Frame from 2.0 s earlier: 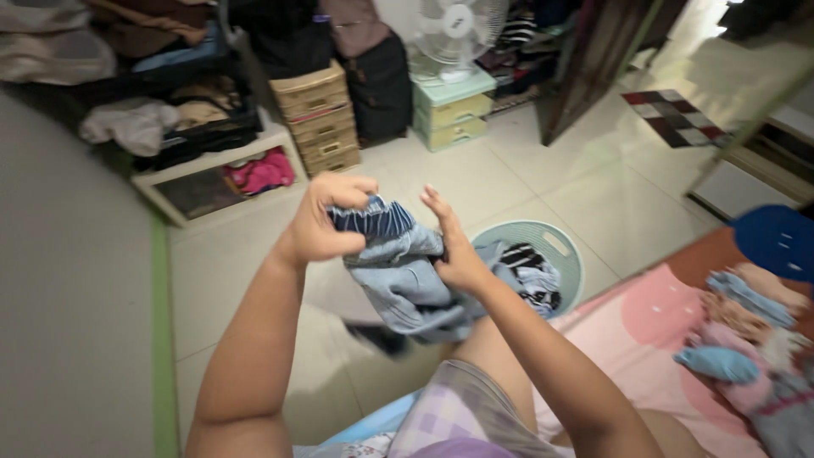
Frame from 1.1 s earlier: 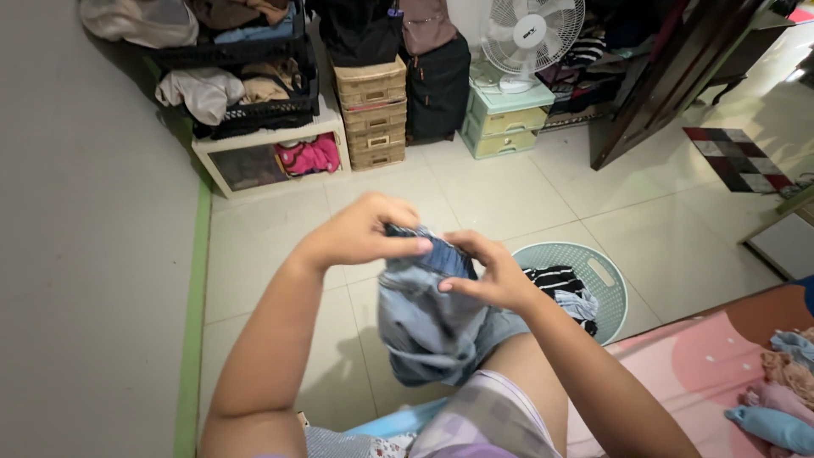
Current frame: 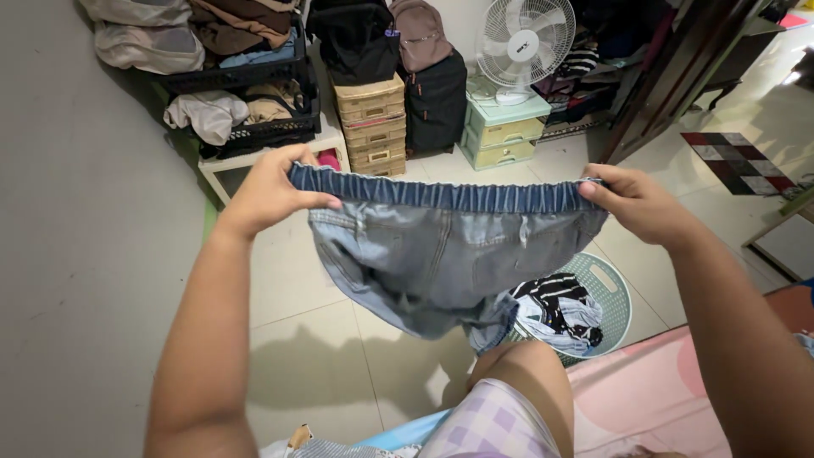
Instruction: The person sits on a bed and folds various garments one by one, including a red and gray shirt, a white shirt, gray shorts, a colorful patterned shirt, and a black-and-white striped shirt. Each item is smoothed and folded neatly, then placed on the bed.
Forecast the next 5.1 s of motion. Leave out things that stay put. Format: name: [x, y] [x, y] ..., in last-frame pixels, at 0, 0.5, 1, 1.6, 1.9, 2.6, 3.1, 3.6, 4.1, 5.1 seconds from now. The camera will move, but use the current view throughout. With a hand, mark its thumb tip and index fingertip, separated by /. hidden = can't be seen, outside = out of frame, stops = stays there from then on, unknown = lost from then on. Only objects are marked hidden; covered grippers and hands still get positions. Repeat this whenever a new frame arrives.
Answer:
light blue denim pants: [445, 254] [435, 261] [436, 292] [459, 291] [440, 252] [418, 219] [478, 243] [455, 246] [504, 315] [601, 189]
left hand: [335, 205]/[309, 181] [318, 172]/[320, 148] [306, 223]/[320, 205] [442, 217]/[445, 198] [408, 161]/[403, 138] [312, 158]/[304, 137] [442, 149]/[427, 129] [388, 127]/[364, 78] [431, 298]/[474, 324] [513, 167]/[515, 152]
right hand: [574, 187]/[575, 198] [543, 203]/[548, 185] [563, 251]/[585, 229] [503, 204]/[510, 159] [497, 275]/[503, 262] [515, 260]/[521, 228] [536, 252]/[541, 244] [666, 312]/[652, 290] [595, 381]/[579, 370] [666, 224]/[700, 185]

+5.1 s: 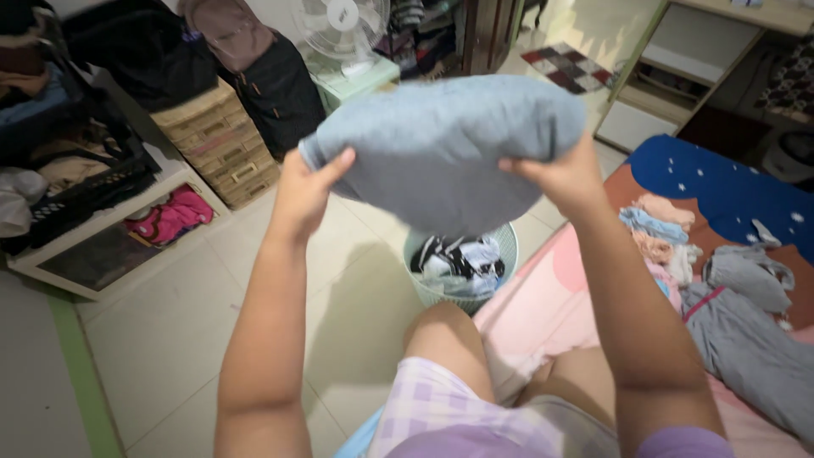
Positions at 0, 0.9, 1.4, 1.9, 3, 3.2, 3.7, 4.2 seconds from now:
light blue denim pants: [443, 153] [461, 357] [444, 312] [418, 317] outside outside outside outside
left hand: [350, 157]/[350, 139] [360, 391]/[374, 354] [418, 276]/[384, 282] [394, 294]/[389, 309] outside outside outside [585, 341]/[588, 335]
right hand: [508, 169]/[525, 123] [600, 422]/[589, 399] [450, 290]/[452, 280] [469, 291]/[476, 293] outside outside outside [602, 357]/[605, 326]

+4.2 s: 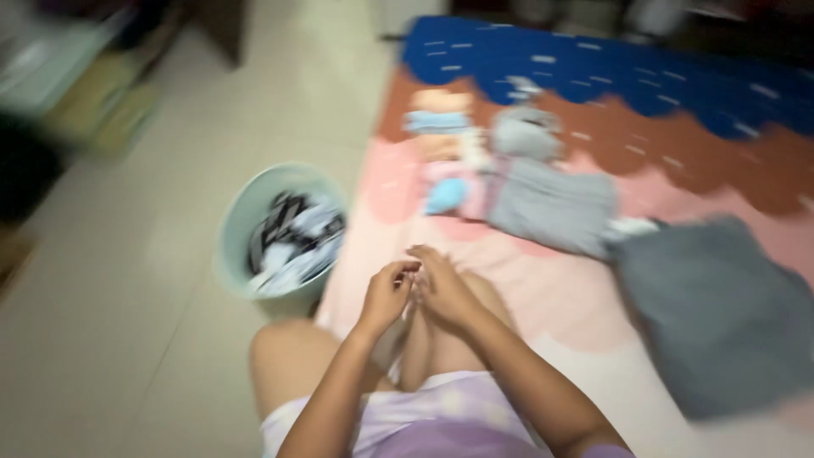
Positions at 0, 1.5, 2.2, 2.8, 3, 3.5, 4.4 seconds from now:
blue and yellow patterned shirt: hidden [256, 264] [282, 274] [273, 261] [265, 260] [263, 252] [380, 328]
pale blue pinstriped garment: [303, 265] [289, 266] [293, 295] [287, 258] [314, 250] stops
left hand: [408, 277]/[411, 268] [310, 258]/[301, 264] [279, 282]/[267, 280] [270, 265]/[270, 269] [263, 274]/[262, 266] [221, 263]/[229, 246] [358, 284]/[380, 286]
right hand: [426, 283]/[417, 255] [321, 257]/[314, 257] [311, 311]/[307, 289] [311, 284]/[323, 244] [310, 280]/[317, 234] [315, 270]/[305, 263] [426, 339]/[418, 329]

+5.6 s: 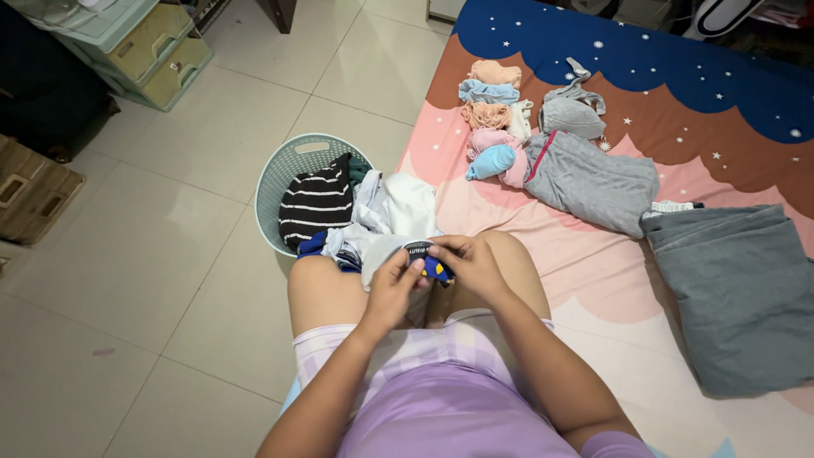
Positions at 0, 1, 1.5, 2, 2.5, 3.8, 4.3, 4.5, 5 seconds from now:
blue and yellow patterned shirt: [392, 235] [361, 233] [393, 254] [391, 244] [439, 287] [425, 279] [426, 277] [428, 278] [451, 280]
left hand: [420, 264]/[424, 269] [363, 209]/[381, 187] [360, 230]/[383, 210] [332, 228]/[362, 208] [292, 196]/[333, 173] [266, 276]/[238, 256] [419, 346]/[426, 309] [417, 331]/[416, 289] [402, 267]/[401, 256]
right hand: [432, 250]/[423, 247] [395, 264]/[397, 254] [407, 245]/[403, 222] [442, 231]/[433, 205] [543, 185]/[512, 178] [607, 270]/[610, 263] [459, 316]/[447, 288] [468, 321]/[463, 299] [529, 230]/[538, 222]

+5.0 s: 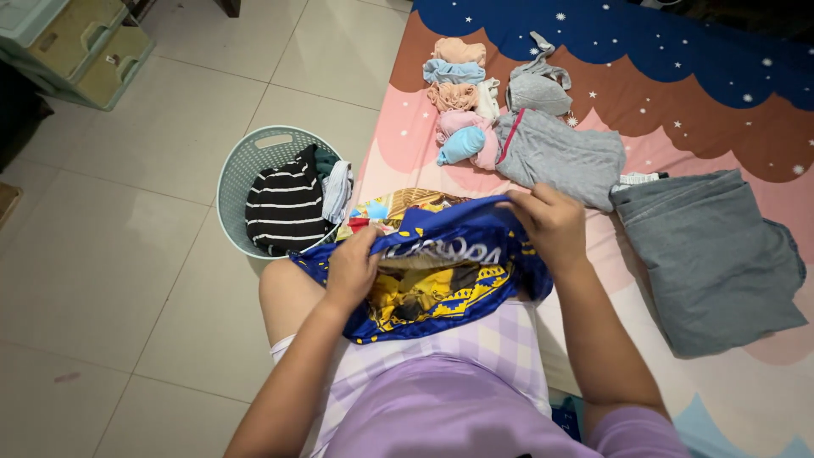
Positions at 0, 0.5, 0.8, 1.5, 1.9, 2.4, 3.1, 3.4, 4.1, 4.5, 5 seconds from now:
blue and yellow patterned shirt: [430, 261] [400, 229] [386, 224] [374, 232] [397, 232] [366, 255] [428, 220] [409, 150] [407, 252] [396, 245] [459, 291]
left hand: [379, 252]/[377, 241] [280, 175]/[291, 164] [158, 237]/[127, 220] [305, 264]/[304, 263] [248, 266]/[233, 256] [297, 273]/[295, 272] [219, 195]/[220, 182] [96, 100]/[72, 66] [205, 294]/[210, 265] [229, 303]/[236, 298] [280, 266]/[282, 266]
right hand: [504, 205]/[513, 196] [425, 303]/[411, 301] [609, 192]/[619, 181] [486, 193]/[489, 195] [613, 163]/[610, 170] [424, 234]/[430, 228] [630, 117]/[612, 110] [669, 50]/[679, 32] [608, 245]/[612, 226] [534, 265]/[522, 262] [671, 264]/[691, 254]

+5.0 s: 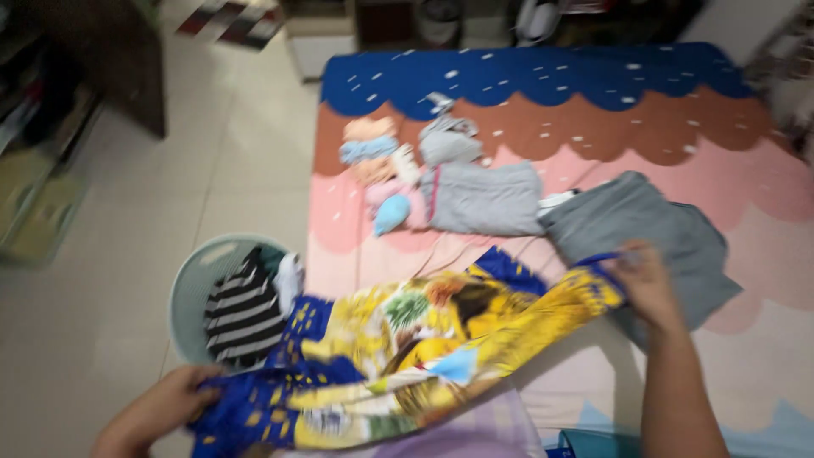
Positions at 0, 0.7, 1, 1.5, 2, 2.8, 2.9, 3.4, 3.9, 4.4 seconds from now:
blue and yellow patterned shirt: [426, 350] [402, 237] [390, 325] [376, 350] [380, 348] [388, 338] [389, 338] [365, 356] [369, 385] [379, 373]
left hand: [231, 388]/[236, 384] [163, 213]/[157, 220] [206, 381]/[204, 387] [229, 419]/[210, 422] [256, 378]/[253, 377] [252, 308]/[242, 316] [242, 306]/[244, 310] [160, 397]/[172, 381] [242, 390]/[222, 377] [356, 372]/[340, 347]
right hand: [605, 265]/[619, 250] [616, 197]/[617, 189] [560, 323]/[551, 317] [525, 304]/[520, 289] [328, 361]/[297, 343] [499, 248]/[505, 241] [500, 245]/[504, 239] [537, 267]/[523, 265] [374, 364]/[366, 347] [502, 327]/[519, 318]

